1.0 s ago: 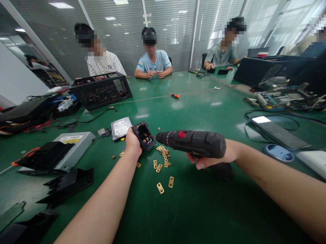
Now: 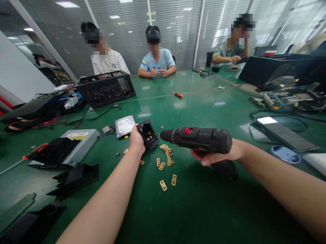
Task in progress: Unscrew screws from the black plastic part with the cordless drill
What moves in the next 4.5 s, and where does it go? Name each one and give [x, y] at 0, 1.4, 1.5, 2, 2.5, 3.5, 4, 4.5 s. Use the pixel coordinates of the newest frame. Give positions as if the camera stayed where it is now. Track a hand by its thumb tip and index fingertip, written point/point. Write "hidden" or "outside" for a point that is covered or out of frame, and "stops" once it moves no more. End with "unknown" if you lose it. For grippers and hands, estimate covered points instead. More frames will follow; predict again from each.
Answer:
right hand: [201, 168]/[177, 140] [200, 170]/[179, 149] [200, 170]/[179, 148] [199, 170]/[178, 149] [202, 170]/[187, 156] [198, 172]/[183, 157] [198, 171]/[182, 155] [200, 170]/[191, 159]

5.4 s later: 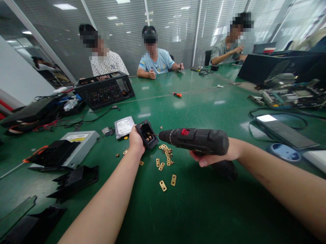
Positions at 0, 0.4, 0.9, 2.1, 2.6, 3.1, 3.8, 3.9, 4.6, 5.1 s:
right hand: [198, 169]/[182, 153] [198, 170]/[189, 159] [197, 170]/[173, 141] [198, 170]/[191, 160] [198, 170]/[192, 161] [198, 171]/[184, 158] [198, 171]/[184, 157] [198, 172]/[186, 159] [197, 171]/[183, 156] [198, 170]/[177, 149]

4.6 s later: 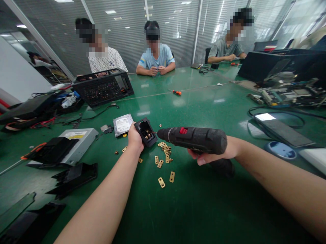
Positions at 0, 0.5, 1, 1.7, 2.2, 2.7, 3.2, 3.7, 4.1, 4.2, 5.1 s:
right hand: [195, 168]/[182, 153] [196, 167]/[176, 146] [195, 168]/[193, 159] [195, 170]/[196, 159] [196, 171]/[193, 157] [196, 172]/[195, 159] [196, 174]/[198, 160] [196, 169]/[194, 159] [195, 170]/[191, 160] [195, 170]/[189, 159] [195, 169]/[182, 156]

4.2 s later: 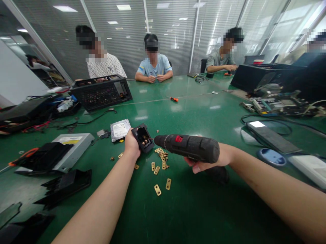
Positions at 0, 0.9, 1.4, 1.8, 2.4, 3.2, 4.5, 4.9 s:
right hand: [191, 177]/[186, 166] [191, 176]/[178, 163] [190, 176]/[177, 162] [191, 176]/[181, 163] [191, 176]/[183, 164] [190, 176]/[177, 162] [191, 176]/[193, 167] [190, 177]/[193, 168]

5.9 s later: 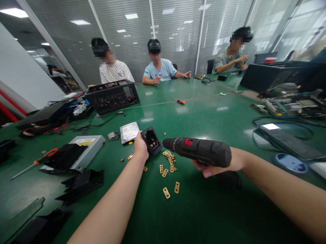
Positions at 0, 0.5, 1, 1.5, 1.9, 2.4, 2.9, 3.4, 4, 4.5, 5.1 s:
right hand: [201, 181]/[196, 170] [202, 182]/[200, 170] [202, 183]/[200, 170] [202, 183]/[201, 170] [202, 183]/[200, 169] [201, 181]/[202, 170] [201, 181]/[202, 169] [203, 185]/[200, 169] [203, 185]/[201, 169] [204, 187]/[200, 168] [202, 182]/[199, 170]

